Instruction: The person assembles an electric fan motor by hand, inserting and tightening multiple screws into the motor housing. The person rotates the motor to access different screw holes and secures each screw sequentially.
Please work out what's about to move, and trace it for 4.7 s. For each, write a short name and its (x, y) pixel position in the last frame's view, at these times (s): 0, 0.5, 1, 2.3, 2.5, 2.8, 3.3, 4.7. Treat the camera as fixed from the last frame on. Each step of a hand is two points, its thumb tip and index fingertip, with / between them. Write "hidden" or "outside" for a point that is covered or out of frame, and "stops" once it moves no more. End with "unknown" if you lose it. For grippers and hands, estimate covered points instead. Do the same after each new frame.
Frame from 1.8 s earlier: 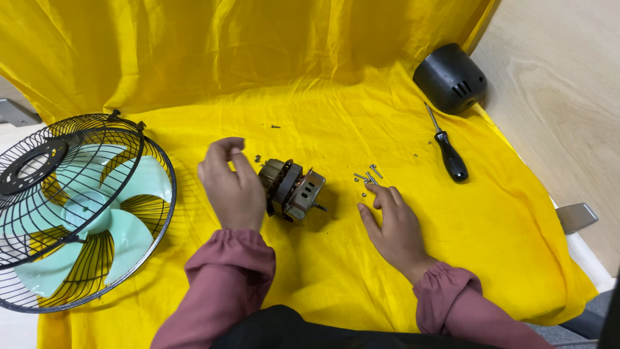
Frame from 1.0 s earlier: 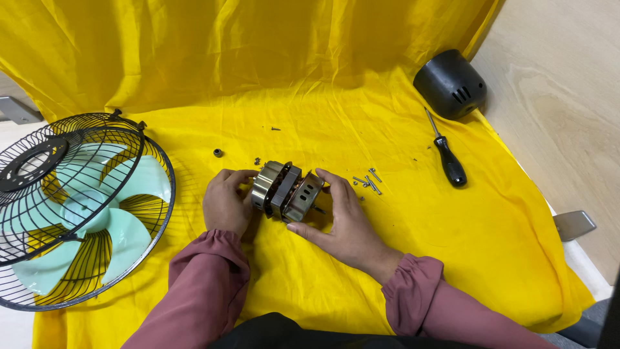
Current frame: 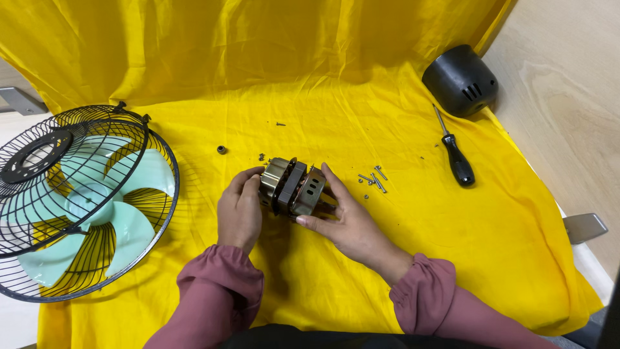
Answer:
metal fan motor: (293, 188) (314, 184) (333, 169) (320, 193) (316, 199) (308, 195) (314, 192) (317, 192)
left hand: (252, 178)/(261, 174) (287, 184)/(289, 167) (336, 191)/(332, 163) (333, 226)/(299, 166) (335, 227)/(298, 173) (327, 221)/(281, 174) (328, 220)/(285, 168) (329, 222)/(289, 167)
right hand: (303, 220)/(322, 168) (323, 164)/(327, 167) (358, 144)/(330, 139) (340, 218)/(336, 163) (333, 218)/(326, 166) (308, 238)/(323, 162) (300, 222)/(336, 171) (303, 199)/(332, 174)

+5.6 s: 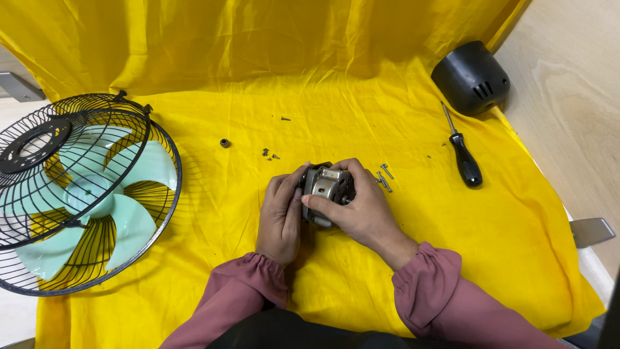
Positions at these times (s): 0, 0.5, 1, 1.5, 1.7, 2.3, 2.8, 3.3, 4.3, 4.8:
metal fan motor: (325, 194) (323, 198) (323, 193) (326, 191) (322, 196) (312, 196) (313, 200) (312, 191) (315, 182) (316, 185)
left hand: (298, 193)/(306, 167) (296, 191)/(307, 169) (305, 212)/(302, 167) (337, 227)/(301, 162) (330, 227)/(298, 162) (324, 224)/(289, 172) (323, 230)/(299, 168) (315, 227)/(295, 165) (312, 228)/(313, 150) (313, 228)/(314, 152)
right hand: (309, 202)/(332, 174) (304, 213)/(329, 175) (304, 203)/(333, 172) (308, 191)/(332, 171) (314, 233)/(330, 159) (319, 238)/(318, 158) (328, 236)/(315, 170) (323, 231)/(318, 160) (337, 220)/(336, 153) (339, 220)/(334, 157)

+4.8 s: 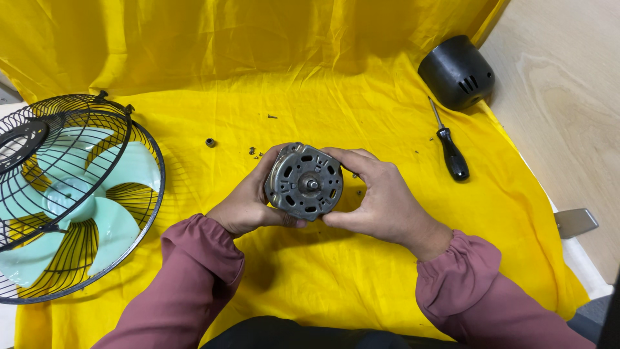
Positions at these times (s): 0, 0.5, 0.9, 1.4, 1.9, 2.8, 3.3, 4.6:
metal fan motor: (304, 181) (305, 180) (307, 180) (303, 182) (307, 189) (304, 190) (303, 189) (299, 193)
long silver screw: hidden hidden hidden hidden (357, 173) (357, 173) (351, 158) hidden
left hand: (302, 225)/(302, 149) (302, 224)/(302, 148) (299, 203)/(302, 148) (295, 186)/(293, 154) (303, 200)/(289, 162) stops
right hand: (328, 217)/(322, 153) (325, 216)/(316, 152) (325, 216)/(318, 151) (323, 218)/(316, 148) (373, 174)/(377, 166) (358, 179)/(365, 172) (356, 159)/(362, 160) (285, 177)/(290, 171)

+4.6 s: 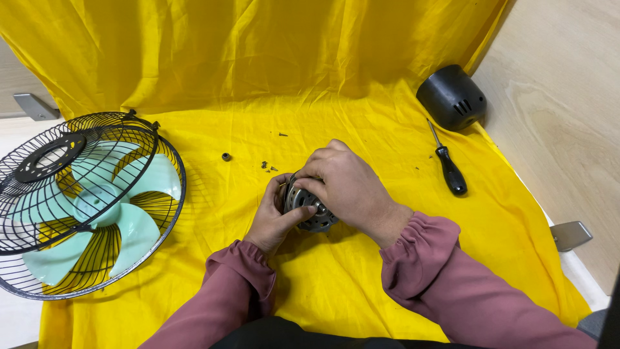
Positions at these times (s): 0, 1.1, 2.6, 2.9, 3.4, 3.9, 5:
metal fan motor: (309, 203) (314, 201) (307, 194) (293, 186) (304, 194) (316, 190) (339, 166)
left hand: (312, 209)/(300, 178) (312, 209)/(299, 176) (298, 200)/(296, 176) (280, 191)/(285, 173) (295, 201)/(292, 173) (301, 197)/(307, 170) (322, 157)/(338, 175)
right hand: (299, 185)/(303, 180) (316, 179)/(312, 160) (372, 190)/(374, 183) (367, 188)/(372, 182) (363, 176)/(369, 171) (348, 186)/(324, 181) (331, 195)/(357, 150)

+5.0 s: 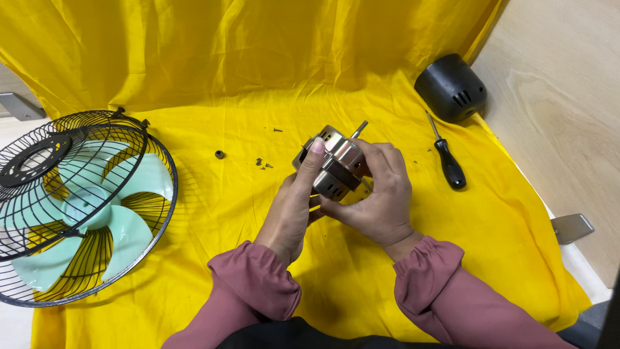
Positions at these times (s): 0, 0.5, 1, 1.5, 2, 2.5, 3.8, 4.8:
metal fan motor: (332, 163) (328, 164) (324, 171) (318, 168) (301, 175) (310, 205) (310, 212) (312, 214)
long silver screw: hidden hidden hidden hidden (366, 182) (368, 183) (302, 181) (299, 186)
left hand: (314, 153)/(332, 171) (329, 162)/(330, 168) (318, 166)/(328, 178) (307, 169)/(308, 166) (298, 182)/(289, 167) (298, 213)/(301, 186) (297, 216)/(303, 192) (301, 220)/(306, 196)
right hand: (325, 193)/(351, 145) (327, 201)/(340, 148) (328, 210)/(330, 167) (322, 206)/(321, 164) (359, 186)/(366, 168) (365, 189)/(370, 179) (307, 185)/(305, 179) (308, 186)/(303, 185)

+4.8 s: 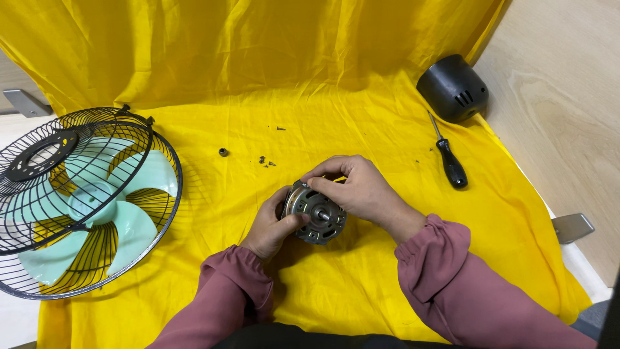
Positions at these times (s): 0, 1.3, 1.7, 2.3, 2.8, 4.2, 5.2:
metal fan motor: (315, 211) (318, 224) (311, 217) (309, 213) (323, 203) (281, 193) (282, 208)
long silver screw: (303, 183) hidden hidden hidden hidden (253, 244) (253, 244)
long silver screw: (377, 172) (377, 172) (377, 172) (374, 173) hidden (325, 186) (315, 188)
left hand: (304, 217)/(309, 194) (301, 229)/(317, 198) (289, 221)/(313, 192) (287, 208)/(293, 180) (293, 190)/(305, 169) (267, 188)/(300, 179) (272, 207)/(297, 205)
right hand: (312, 183)/(307, 182) (318, 190)/(311, 182) (379, 167)/(376, 163) (379, 169)/(380, 164) (335, 184)/(321, 182) (335, 182)/(335, 173) (324, 188)/(328, 184)

